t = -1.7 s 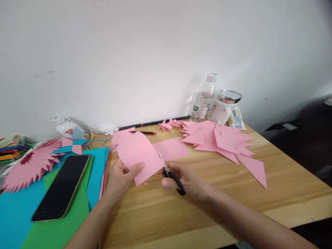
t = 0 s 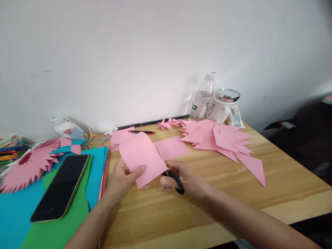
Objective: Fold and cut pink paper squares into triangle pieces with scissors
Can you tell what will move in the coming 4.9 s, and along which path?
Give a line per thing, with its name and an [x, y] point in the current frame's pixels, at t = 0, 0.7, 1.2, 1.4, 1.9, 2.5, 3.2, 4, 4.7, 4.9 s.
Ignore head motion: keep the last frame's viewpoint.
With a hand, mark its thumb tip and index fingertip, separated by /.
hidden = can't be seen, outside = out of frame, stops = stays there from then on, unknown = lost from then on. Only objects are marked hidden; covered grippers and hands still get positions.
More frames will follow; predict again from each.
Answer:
left hand: [149, 167]/[141, 158] [148, 167]/[141, 157] [148, 167]/[140, 156] [148, 167]/[140, 155] [152, 170]/[143, 158] [151, 170]/[144, 158] [141, 159]/[137, 148] [144, 163]/[137, 151] stops
right hand: [160, 187]/[160, 178] [160, 186]/[162, 179] [160, 184]/[162, 179] [161, 186]/[161, 178] [160, 185]/[161, 178] [160, 184]/[161, 179] [160, 201]/[161, 180] [159, 192]/[164, 176] stops

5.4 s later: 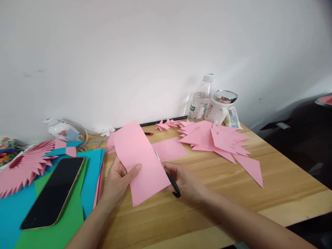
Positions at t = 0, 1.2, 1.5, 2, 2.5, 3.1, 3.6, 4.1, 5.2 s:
pink rectangular paper sheet: [140, 159] [136, 156] [136, 156] [136, 157] [135, 153] [132, 146] [139, 169] [149, 161] [136, 153]
black-handled scissors: [169, 176] [169, 175] [169, 175] [169, 174] [175, 158] [179, 160] [173, 163] [175, 160] [173, 163]
left hand: [141, 165]/[135, 152] [141, 164]/[135, 155] [141, 165]/[135, 154] [141, 164]/[135, 154] [141, 165]/[138, 158] [138, 166]/[137, 163] [133, 166]/[134, 156] [133, 157]/[139, 151] [148, 168]/[147, 169]
right hand: [158, 198]/[162, 179] [158, 197]/[161, 182] [158, 197]/[161, 182] [158, 196]/[164, 179] [165, 160]/[165, 161] [166, 162]/[171, 154] [160, 179]/[163, 159] [162, 170]/[167, 155] [160, 171]/[163, 158]

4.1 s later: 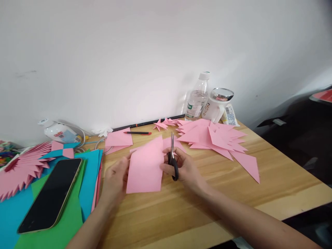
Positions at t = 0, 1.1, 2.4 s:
pink rectangular paper sheet: [147, 160] [134, 153] [148, 144]
black-handled scissors: [172, 158] [171, 161] [181, 149]
left hand: [130, 157]/[136, 151] [146, 168]/[145, 169] [162, 162]/[158, 155]
right hand: [160, 169]/[164, 154] [158, 170]/[161, 157] [168, 153]/[170, 146]

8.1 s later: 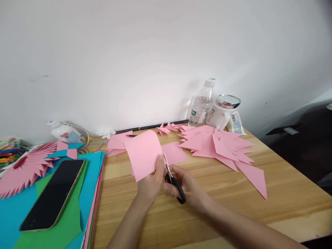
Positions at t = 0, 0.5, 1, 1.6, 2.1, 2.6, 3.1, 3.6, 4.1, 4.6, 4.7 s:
pink rectangular paper sheet: [143, 147] [144, 147] [145, 147] [146, 147] [148, 145] stops
left hand: [165, 154]/[160, 173] [164, 156]/[161, 162] unknown

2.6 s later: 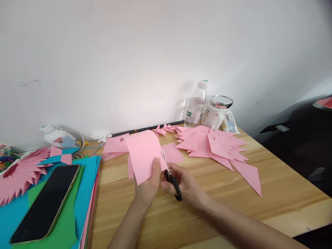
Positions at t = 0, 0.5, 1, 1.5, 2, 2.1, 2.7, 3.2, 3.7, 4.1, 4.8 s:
pink rectangular paper sheet: [144, 148] [144, 148] [144, 148] [144, 148] [145, 148] [146, 148] [147, 149] [147, 149] [151, 145] [149, 148] [157, 153]
black-handled scissors: [170, 176] [170, 176] [170, 176] [171, 176] [171, 176] [171, 176] [173, 175] [173, 175] [174, 169] [174, 171] [190, 156]
left hand: [159, 158]/[156, 157] [159, 158]/[156, 156] [160, 158]/[156, 156] [158, 159]/[157, 156] [160, 159]/[159, 159] [160, 160]/[159, 159] [163, 161]/[160, 159] [162, 161]/[161, 166] [122, 150]/[145, 150] [156, 175]/[156, 167] [152, 159]/[154, 156]
right hand: [159, 191]/[164, 180] [159, 190]/[165, 180] [160, 190]/[164, 180] [160, 187]/[165, 180] [160, 187]/[165, 181] [160, 187]/[166, 180] [160, 186]/[167, 179] [160, 186]/[167, 180] [163, 177]/[169, 174] [162, 179]/[170, 176] [177, 157]/[180, 152]

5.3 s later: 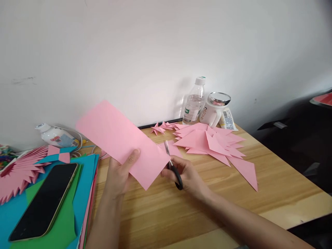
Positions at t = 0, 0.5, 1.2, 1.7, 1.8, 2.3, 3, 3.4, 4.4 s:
pink rectangular paper sheet: [124, 142] [139, 152] [141, 155] [132, 147] [133, 148] [129, 151] [141, 156] [143, 157] [143, 158]
black-handled scissors: [172, 167] [170, 173] [170, 173] [169, 173] [169, 173] [168, 173] [171, 174] stops
left hand: [141, 150]/[137, 143] [145, 155]/[143, 151] [146, 158]/[143, 152] [139, 153]/[135, 151] [141, 154]/[137, 151] [135, 149]/[130, 144] [146, 156]/[143, 151] stops
right hand: [161, 175]/[164, 171] [157, 185]/[160, 175] [159, 184]/[161, 178] [159, 186]/[166, 181] [159, 187]/[165, 183] [161, 186]/[159, 176] [164, 186]/[162, 176] [163, 187]/[160, 175] [161, 184]/[164, 178]

